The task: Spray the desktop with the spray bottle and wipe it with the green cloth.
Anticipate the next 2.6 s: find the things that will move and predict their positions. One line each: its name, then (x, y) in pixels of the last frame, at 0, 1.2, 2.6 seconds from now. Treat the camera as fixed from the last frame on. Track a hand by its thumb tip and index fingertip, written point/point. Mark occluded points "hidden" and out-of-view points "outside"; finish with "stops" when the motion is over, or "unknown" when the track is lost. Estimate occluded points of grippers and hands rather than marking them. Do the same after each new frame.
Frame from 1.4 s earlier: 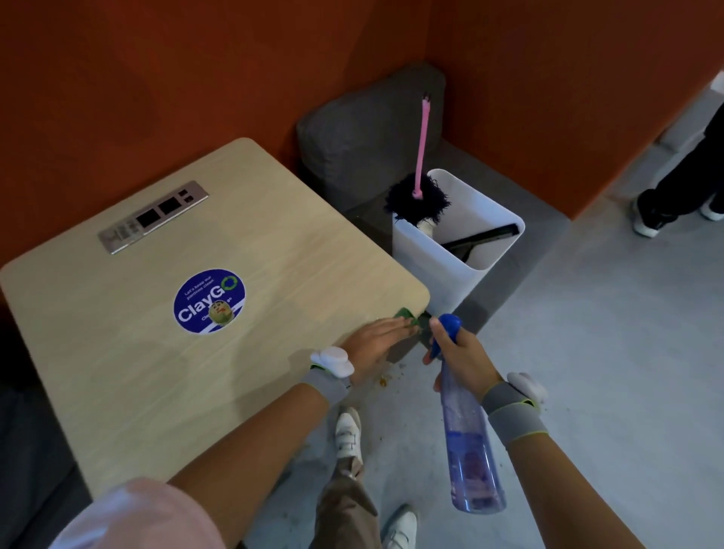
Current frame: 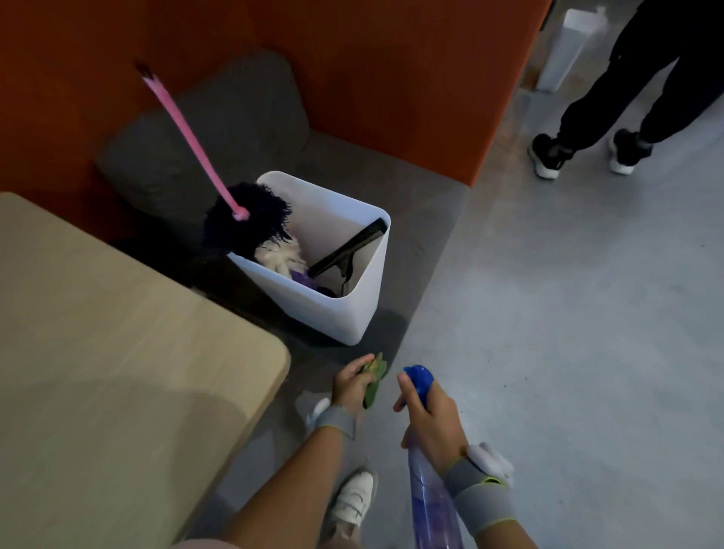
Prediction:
green cloth: (373, 379) hidden (241, 406)
spray bottle with blue nozzle: (430, 481) (437, 448) (53, 420)
left hand: (374, 384)/(376, 361) (400, 372)/(395, 345) (138, 474)/(143, 456)
right hand: (397, 376)/(400, 396) (396, 343)/(397, 345) outside/(67, 324)

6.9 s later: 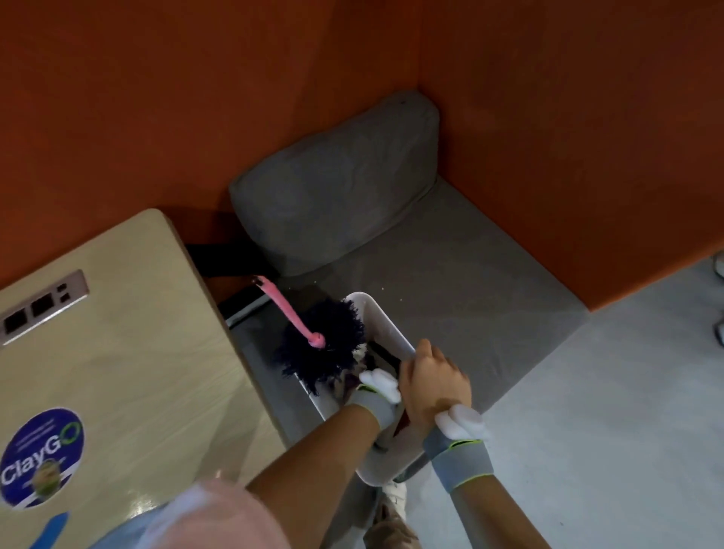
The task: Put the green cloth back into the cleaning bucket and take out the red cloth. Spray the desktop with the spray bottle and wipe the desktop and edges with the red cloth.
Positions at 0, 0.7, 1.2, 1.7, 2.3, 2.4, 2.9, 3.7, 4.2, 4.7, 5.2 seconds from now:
red cloth: hidden (298, 521) outside outside outside outside outside outside outside outside outside
right hand: (411, 357)/(418, 361) (296, 474)/(323, 455) outside outside outside outside outside outside outside outside outside

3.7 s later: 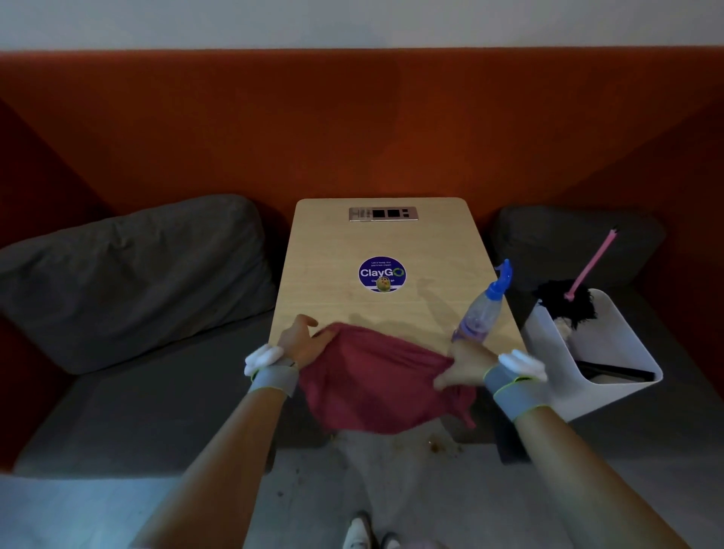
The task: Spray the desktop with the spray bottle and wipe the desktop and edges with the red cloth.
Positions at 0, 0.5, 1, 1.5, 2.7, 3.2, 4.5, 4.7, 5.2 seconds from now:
red cloth: (379, 379) (375, 317) (361, 330) (369, 325) (357, 295) (362, 320) (365, 336) (365, 331) (359, 321)
left hand: (337, 326)/(317, 327) (305, 294)/(301, 259) (266, 301)/(266, 294) (265, 282)/(267, 275) (249, 273)/(258, 275) (243, 271)/(257, 297) (380, 300)/(382, 296) (370, 294)/(376, 291) (329, 275)/(336, 282)
right hand: (433, 388)/(449, 372) (410, 302)/(428, 285) (444, 273)/(437, 271) (456, 269)/(437, 267) (459, 263)/(458, 269) (465, 263)/(464, 267) (388, 290)/(371, 290) (408, 313)/(390, 283) (391, 325)/(401, 313)

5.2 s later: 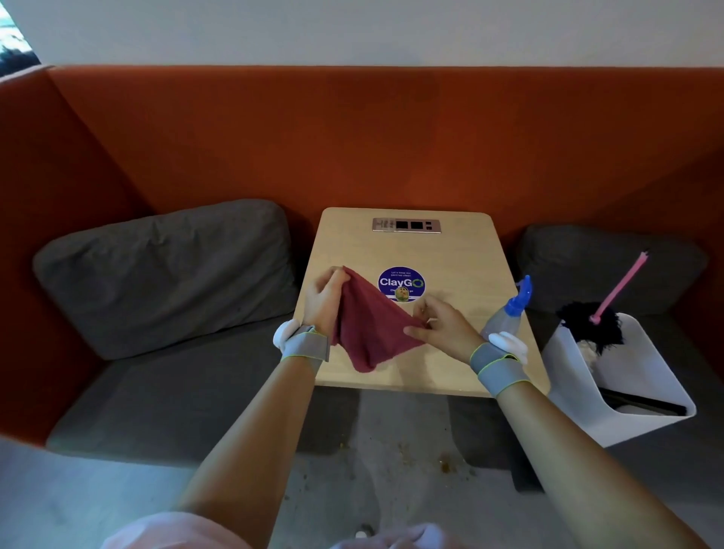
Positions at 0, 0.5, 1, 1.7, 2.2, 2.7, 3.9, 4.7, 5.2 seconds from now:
spray bottle with blue nozzle: (503, 320) (503, 320) (503, 320) (503, 320) (503, 320) (503, 320) (488, 332) (412, 321) (383, 299)
red cloth: (372, 323) (394, 328) (383, 338) (327, 287) (324, 279) (325, 262) (341, 283) (330, 290) (324, 247)
left hand: (348, 279)/(354, 286) (349, 291)/(361, 290) (337, 296)/(348, 300) (298, 276)/(306, 276) (302, 280)/(302, 275) (372, 282)/(371, 276) (487, 355)/(489, 328) (362, 295)/(345, 280) (335, 256)/(319, 245)
right hand: (406, 332)/(417, 321) (434, 303)/(432, 300) (421, 310)/(420, 306) (365, 283)/(362, 278) (366, 282)/(362, 275) (387, 284)/(396, 270) (487, 291)/(499, 283) (392, 265)/(398, 272) (361, 258)/(367, 268)

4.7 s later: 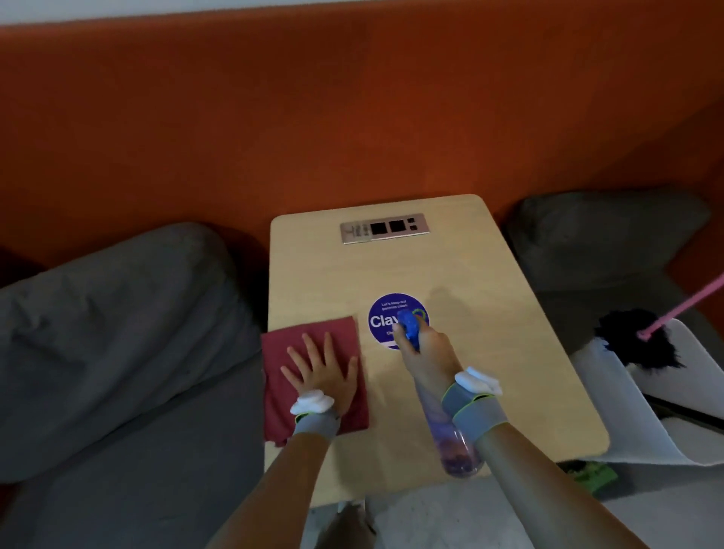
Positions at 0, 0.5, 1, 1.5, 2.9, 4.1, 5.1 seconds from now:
spray bottle with blue nozzle: (438, 402) (387, 366) (361, 307) (355, 296) (380, 303) (394, 403) (416, 497)
red cloth: (313, 379) (287, 298) (277, 249) (277, 242) (296, 277) (296, 268) (292, 363)
left hand: (354, 355)/(325, 332) (304, 296)/(277, 280) (286, 251)/(268, 234) (285, 244)/(267, 229) (328, 311)/(343, 292) (324, 277)/(325, 253) (319, 357)/(319, 326)
right hand: (395, 324)/(401, 324) (343, 302)/(353, 318) (326, 253)/(335, 266) (320, 237)/(332, 255) (352, 244)/(355, 266) (350, 332)/(357, 358) (351, 408)/(364, 443)

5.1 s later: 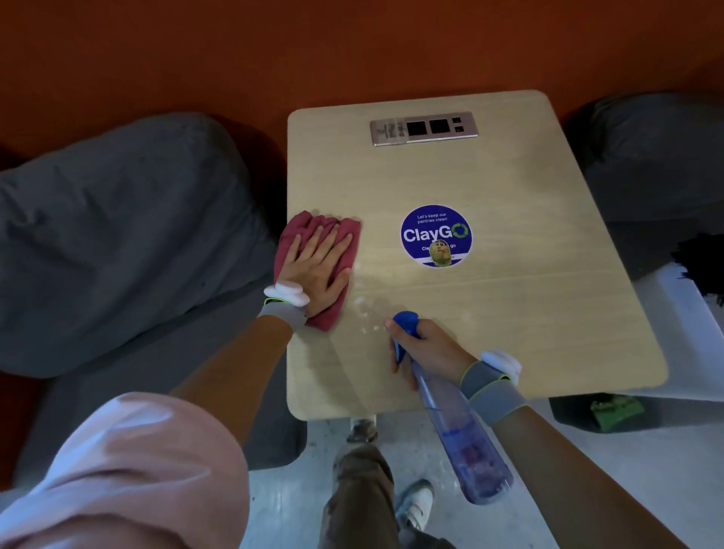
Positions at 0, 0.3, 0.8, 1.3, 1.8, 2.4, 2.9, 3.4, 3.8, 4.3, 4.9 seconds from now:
spray bottle with blue nozzle: (450, 413) (458, 436) (459, 403) (442, 283) (449, 282) (494, 401) (541, 455) (529, 303) (535, 260) (552, 263) (561, 308)
red cloth: (318, 268) (333, 339) (345, 320) (327, 155) (324, 154) (361, 401) (337, 331) (384, 209) (386, 181) stops
left hand: (345, 268)/(345, 235) (374, 345)/(377, 304) (383, 351)/(397, 317) (361, 155)/(364, 131) (362, 151)/(359, 127) (390, 465)/(424, 432) (377, 335)/(377, 297) (427, 202)/(424, 175) (429, 173)/(425, 149) stops
right hand: (382, 321)/(396, 358) (391, 331)/(402, 375) (399, 307)/(407, 344) (400, 207)/(405, 239) (412, 201)/(412, 238) (446, 287)/(444, 326) (487, 333)/(480, 371) (491, 215)/(483, 239) (500, 180)/(491, 209) (517, 184)/(509, 219) (512, 230)/(514, 265)

